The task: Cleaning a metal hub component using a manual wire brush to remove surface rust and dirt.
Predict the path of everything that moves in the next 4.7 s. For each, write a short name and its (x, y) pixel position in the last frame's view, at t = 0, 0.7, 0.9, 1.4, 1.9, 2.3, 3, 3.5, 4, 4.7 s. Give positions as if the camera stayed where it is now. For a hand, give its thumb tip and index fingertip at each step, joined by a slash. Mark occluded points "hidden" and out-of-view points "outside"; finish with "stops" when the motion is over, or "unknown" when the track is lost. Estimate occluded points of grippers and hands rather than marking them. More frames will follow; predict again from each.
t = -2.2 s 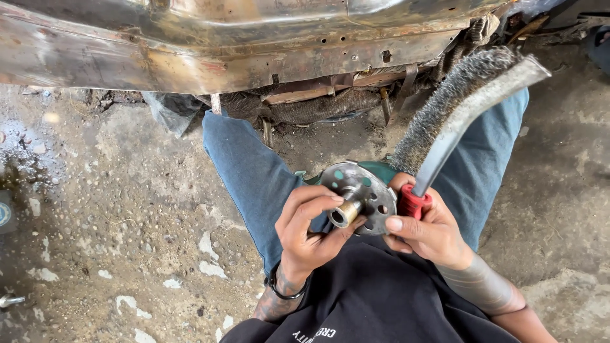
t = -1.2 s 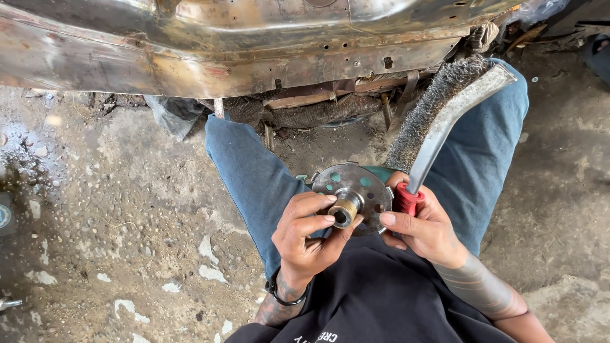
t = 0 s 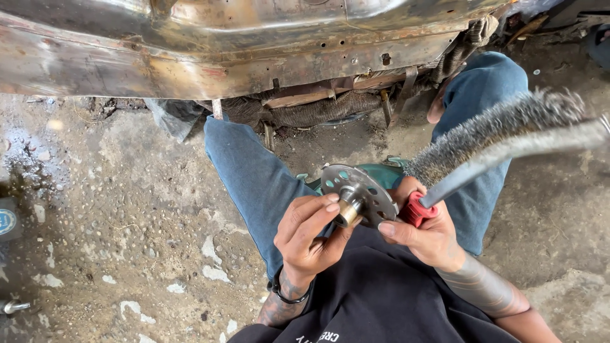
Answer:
round perforated metal hub: (358, 196) (365, 188) (366, 189) (371, 196) (371, 193) (371, 190) (379, 189) (377, 189) (377, 193) (347, 171)
red-handled wire brush: (491, 152) (443, 135) (449, 137) (483, 151) (479, 145) (470, 125) (477, 116) (458, 111) (472, 125) (407, 111)
left hand: (355, 211)/(339, 209) (361, 199)/(361, 178) (359, 201)/(361, 180) (364, 209)/(358, 188) (366, 208)/(356, 183) (366, 206)/(360, 188) (363, 204)/(358, 186) (368, 201)/(370, 199) (361, 208)/(359, 193) (340, 173)/(338, 160)
right hand: (380, 227)/(393, 214) (372, 218)/(383, 204) (373, 220)/(385, 206) (380, 232)/(392, 214) (376, 227)/(389, 210) (383, 220)/(395, 204) (390, 215)/(402, 198) (388, 212)/(396, 198) (389, 221)/(397, 205) (391, 176)/(373, 182)

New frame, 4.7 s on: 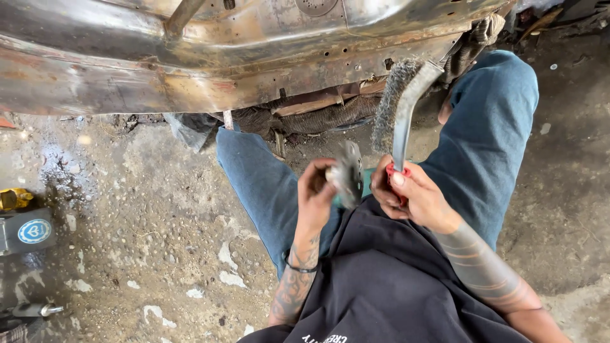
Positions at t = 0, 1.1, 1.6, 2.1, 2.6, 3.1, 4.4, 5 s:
round perforated metal hub: (348, 175) (329, 148) (324, 151) (319, 153) (320, 156) (322, 157) (325, 153) (323, 149)
red-handled wire brush: (403, 114) (345, 156) (338, 162) (351, 130) (342, 141) (345, 135) (342, 155) (339, 151)
left hand: (341, 177)/(339, 164) (318, 140)/(331, 135) (311, 140)/(320, 144) (309, 140)/(314, 158) (312, 139)/(318, 155) (312, 138)/(317, 155) (318, 139)/(322, 155) (316, 139)/(323, 152)
right hand: (390, 179)/(374, 185) (357, 164)/(369, 179) (351, 167)/(358, 181) (362, 146)/(364, 159) (357, 154)/(365, 167) (359, 151)/(370, 162) (355, 165)/(367, 176) (353, 163)/(367, 174)

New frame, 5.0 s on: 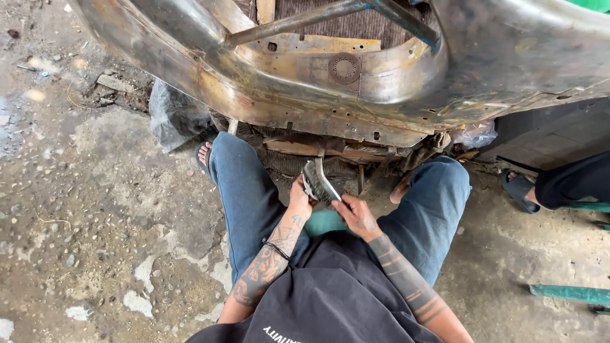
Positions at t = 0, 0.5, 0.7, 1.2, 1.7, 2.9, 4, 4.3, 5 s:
red-handled wire brush: (326, 185) (328, 179) (325, 186) (325, 181) (325, 182) (336, 177) (338, 177) (333, 178) (332, 181)
right hand: (335, 198)/(342, 211) (336, 198)/(342, 208) (334, 202)/(342, 212) (336, 196)/(341, 212) (335, 196)/(341, 211) (346, 184)/(339, 187) (347, 182)/(350, 193) (343, 183)/(347, 196) (344, 186)/(348, 203)

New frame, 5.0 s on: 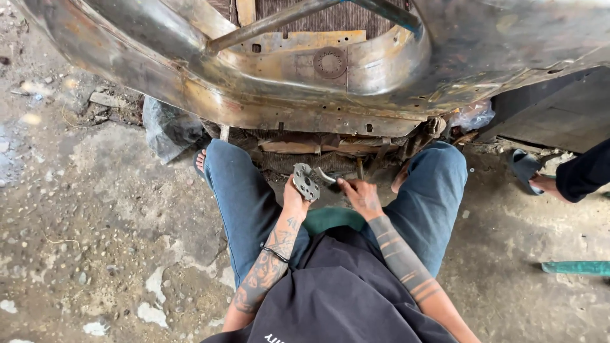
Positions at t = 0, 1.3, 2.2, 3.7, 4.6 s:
round perforated metal hub: (306, 183) (316, 188) (315, 186) (322, 190) (326, 190)
red-handled wire brush: (328, 178) (335, 175) (323, 194) (326, 197) (328, 207)
left hand: (301, 170)/(305, 182) (311, 180)/(309, 187) (310, 182)/(311, 189) (322, 186)/(319, 190) (317, 181)/(324, 181)
right hand: (339, 182)/(346, 198) (342, 181)/(345, 189) (331, 191)/(337, 201) (336, 191)/(345, 197) (343, 201)/(353, 196)

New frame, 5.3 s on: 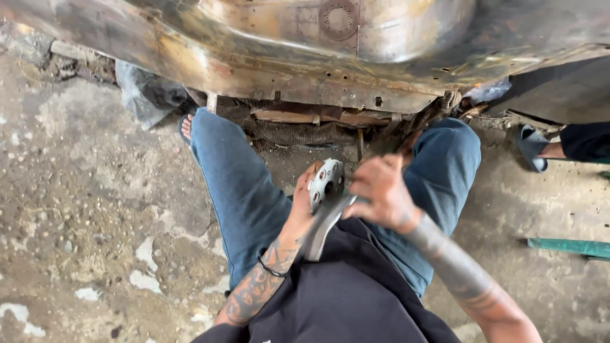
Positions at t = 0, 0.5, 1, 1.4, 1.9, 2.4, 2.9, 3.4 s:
red-handled wire brush: (333, 214) (331, 212) (346, 183) (332, 208) (347, 161) (335, 197) (341, 171) (346, 158)
left hand: (341, 177)/(335, 170) (315, 172)/(325, 177) (315, 168)/(315, 181) (316, 165)/(324, 185) (319, 171)/(319, 187) (321, 171)/(321, 189) (317, 170)/(318, 189) (321, 174)/(324, 190)
right hand: (350, 202)/(364, 181) (349, 205)/(363, 183) (357, 194)/(371, 176) (349, 203)/(358, 184) (358, 183)/(367, 169) (355, 185)/(365, 170) (352, 188)/(360, 171) (357, 175)/(364, 161)

